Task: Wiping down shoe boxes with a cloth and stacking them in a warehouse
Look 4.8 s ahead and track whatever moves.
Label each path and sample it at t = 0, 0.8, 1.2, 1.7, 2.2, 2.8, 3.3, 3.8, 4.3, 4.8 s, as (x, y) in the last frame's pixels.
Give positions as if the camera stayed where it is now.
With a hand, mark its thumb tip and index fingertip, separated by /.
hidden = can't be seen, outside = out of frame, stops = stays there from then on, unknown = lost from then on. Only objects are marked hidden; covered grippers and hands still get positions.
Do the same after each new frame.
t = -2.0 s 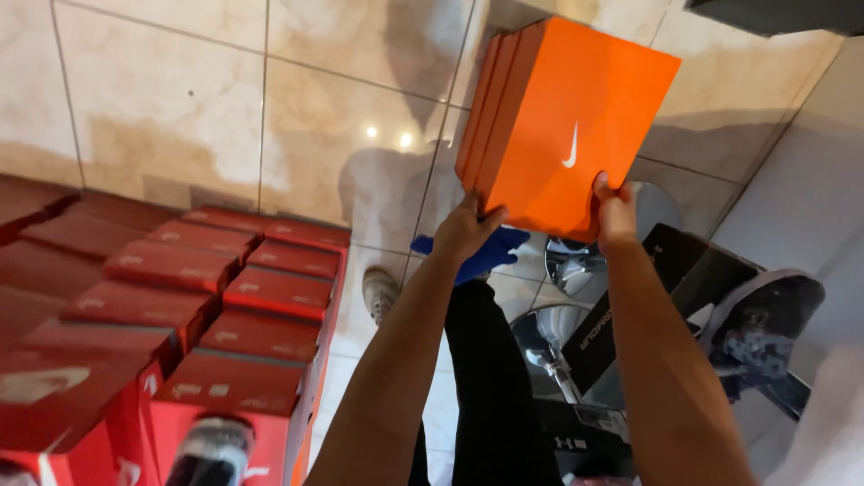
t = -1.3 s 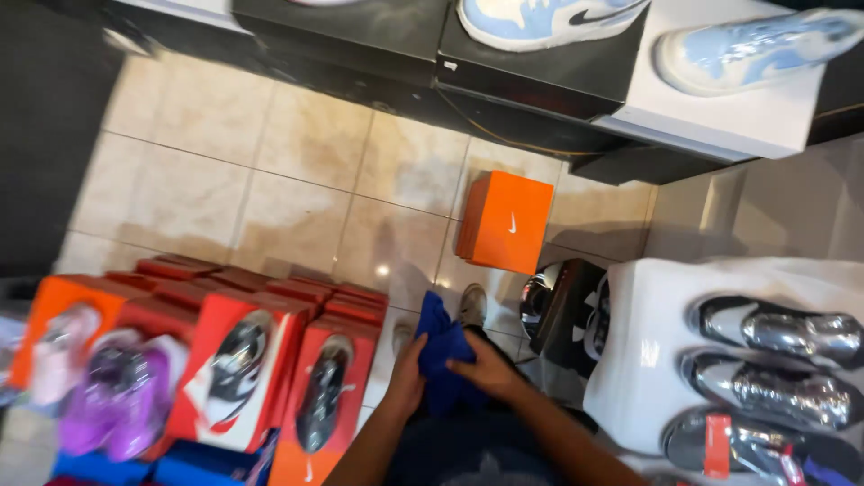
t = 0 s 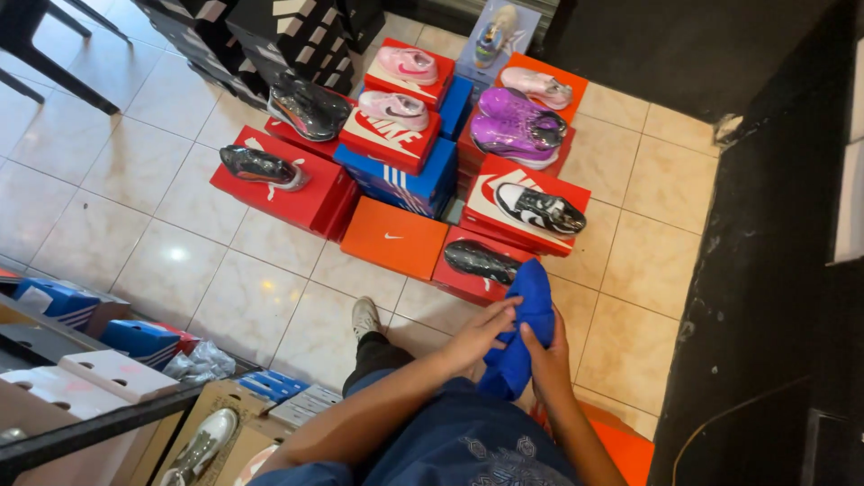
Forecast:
blue cloth: (521, 328) (403, 266) (349, 213) (295, 185) (362, 207) (423, 251) (417, 254) (410, 289) (376, 290) (310, 243)
large orange Nike shoe box: (394, 238) (394, 238) (394, 238) (394, 238) (394, 238) (394, 238) (394, 238) (386, 261) (357, 263) (284, 199)
plastic-wrapped black Puma shoe: (262, 166) (262, 166) (262, 166) (264, 164) (305, 157) (391, 128) stops
left hand: (509, 306)/(520, 298) (342, 233)/(348, 235) (265, 181)/(272, 184) (244, 145)/(242, 147) (261, 126)/(266, 116) (346, 182)/(350, 179) (380, 211)/(356, 207) (370, 218)/(354, 219) (318, 231)/(314, 228) (225, 149)/(227, 160)
right hand: (520, 324)/(544, 298) (397, 263)/(417, 249) (343, 212)/(360, 201) (285, 183)/(314, 183) (365, 192)/(391, 189) (411, 239)/(436, 237) (413, 263)/(431, 254) (405, 295)/(424, 291) (379, 280)/(394, 288) (320, 230)/(341, 226)

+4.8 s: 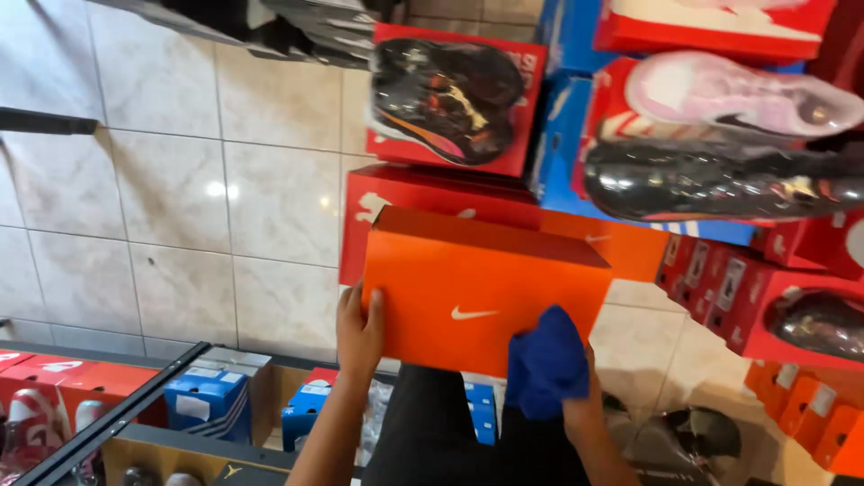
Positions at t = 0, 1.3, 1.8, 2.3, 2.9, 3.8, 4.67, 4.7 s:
blue cloth: (547, 364) (554, 262) (435, 272) (391, 205) (406, 205) (515, 279) (456, 306) (471, 309)
large orange Nike shoe box: (477, 301) (443, 267) (451, 263) (447, 266) (453, 268) (443, 268) (451, 263) (449, 262)
left hand: (380, 284)/(374, 278) (350, 229)/(341, 215) (346, 230)/(342, 212) (365, 234)/(350, 218) (360, 229)/(343, 210) (349, 214)/(357, 200) (350, 228)/(348, 204) (351, 228)/(349, 205)
right hand: (558, 343)/(573, 314) (513, 291)/(543, 232) (385, 294)/(382, 257) (355, 189)/(371, 182) (378, 185)/(394, 193) (463, 282)/(474, 245) (400, 303)/(422, 265) (423, 303)/(452, 268)

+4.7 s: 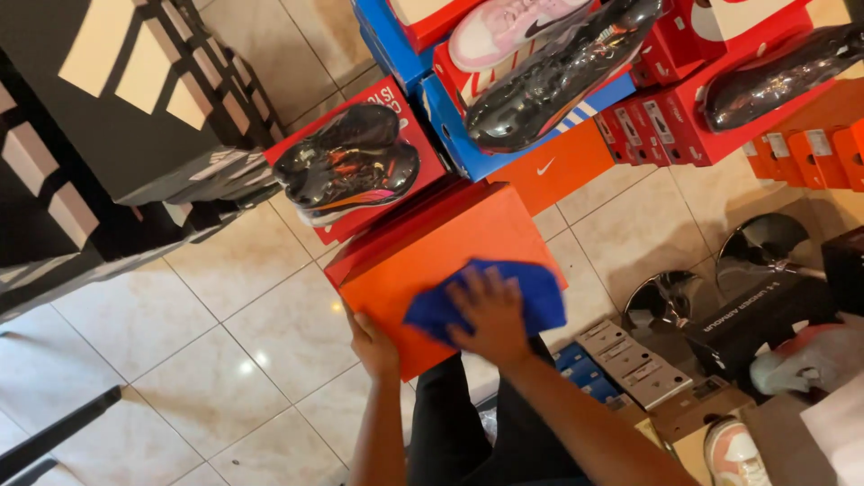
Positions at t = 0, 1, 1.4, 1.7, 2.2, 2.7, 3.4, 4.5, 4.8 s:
blue cloth: (489, 302) (524, 236) (555, 297) (465, 336) (455, 344) (453, 342) (376, 378) (333, 321) (363, 401)
large orange Nike shoe box: (448, 281) (443, 281) (457, 277) (453, 280) (460, 279) (461, 278) (447, 288) (423, 289) (416, 309)
left hand: (357, 314)/(344, 299) (374, 296)/(347, 297) (399, 275)/(385, 255) (420, 254)/(401, 247) (418, 252)/(403, 246) (420, 252)/(405, 249) (390, 376)/(381, 367) (327, 321)/(346, 316) (343, 383)/(367, 381)
right hand: (451, 326)/(450, 284) (524, 234)/(521, 220) (565, 286)/(562, 281) (458, 319)/(471, 320) (461, 328)/(470, 325) (454, 338)/(462, 335) (445, 379)/(430, 348) (483, 289)/(491, 230) (488, 302)/(493, 242)

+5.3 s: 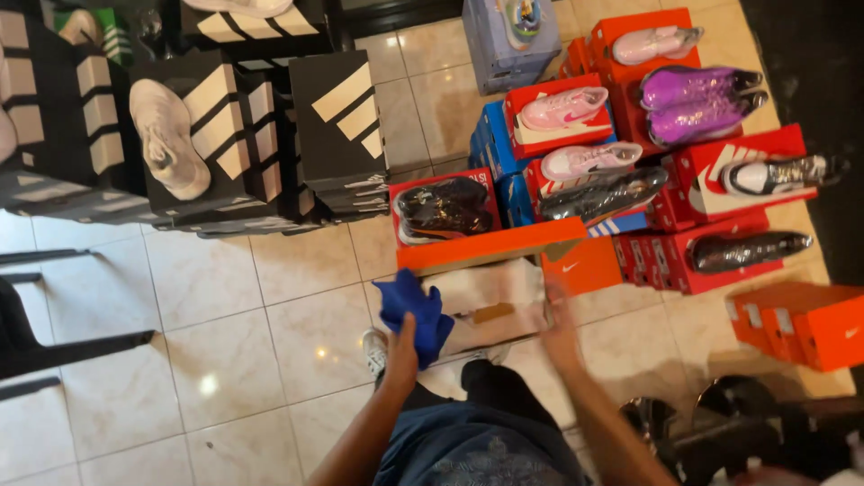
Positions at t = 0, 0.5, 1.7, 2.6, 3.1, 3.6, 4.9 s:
blue cloth: (414, 315) (545, 254) (499, 198) (510, 210) (513, 210) (522, 220) (502, 406)
large orange Nike shoe box: (486, 286) (479, 247) (483, 254) (490, 260) (490, 259) (493, 259) (518, 351)
left hand: (412, 314)/(406, 320) (379, 208)/(380, 193) (394, 204)/(401, 205) (396, 214)/(402, 215) (398, 213)/(405, 214) (398, 219)/(403, 219) (479, 324)/(487, 306)
right hand: (531, 315)/(557, 278) (524, 266)/(555, 255) (482, 212)/(496, 194) (475, 215)/(493, 207) (482, 217)/(512, 204) (498, 239)/(519, 222) (494, 398)/(491, 390)

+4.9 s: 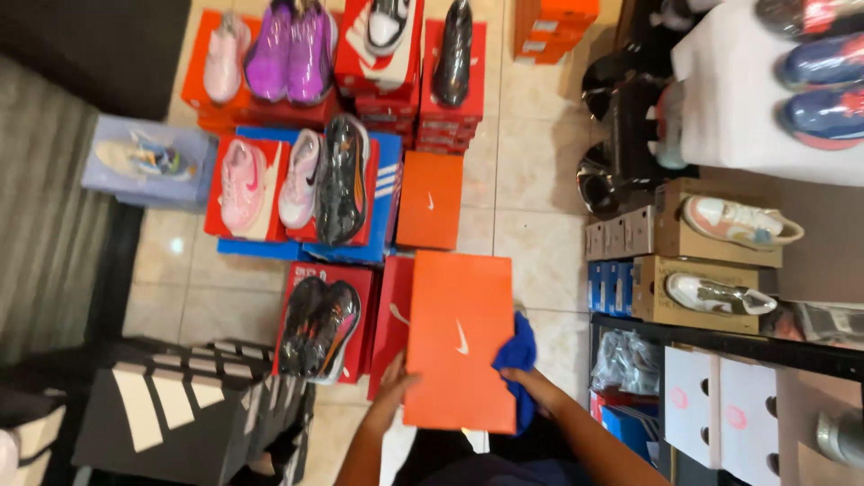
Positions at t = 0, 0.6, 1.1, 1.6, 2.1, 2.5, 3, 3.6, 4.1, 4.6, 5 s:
blue cloth: (517, 364) (670, 284) (712, 201) (697, 88) outside outside outside outside (625, 1) outside outside
large orange Nike shoe box: (462, 340) (585, 250) (604, 137) outside outside outside outside outside outside outside outside
left hand: (420, 373)/(412, 346) (539, 295)/(512, 263) (561, 176)/(545, 154) (576, 7)/outside outside outside outside outside outside outside outside/(546, 4)
right hand: (504, 374)/(500, 364) (659, 290)/(643, 281) (712, 190)/(697, 185) (705, 61)/(699, 72) outside outside outside outside outside/(626, 8) outside/(622, 2) outside

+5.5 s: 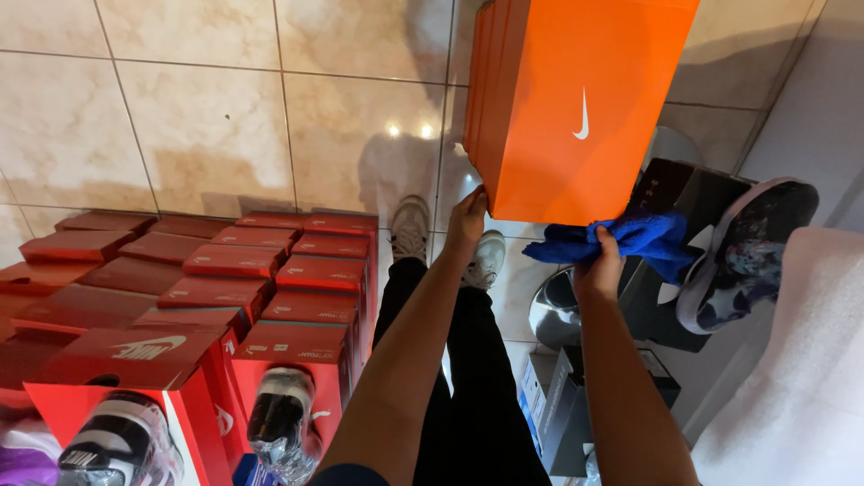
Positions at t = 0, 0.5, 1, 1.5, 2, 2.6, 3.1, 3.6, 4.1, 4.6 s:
blue cloth: (618, 242) (618, 242) (611, 236) (607, 230) (591, 296) outside outside outside outside outside
large orange Nike shoe box: (583, 108) (583, 109) (587, 100) (587, 98) (606, 86) (606, 86) (606, 86) hidden hidden hidden
left hand: (489, 190)/(488, 182) (484, 202)/(482, 189) (485, 203)/(474, 180) (494, 213)/(479, 167) (483, 273)/(485, 253) outside outside outside outside outside
right hand: (597, 215)/(609, 217) (598, 215)/(611, 218) (600, 205)/(605, 205) (599, 199)/(603, 200) (579, 294)/(589, 278) outside outside outside outside outside

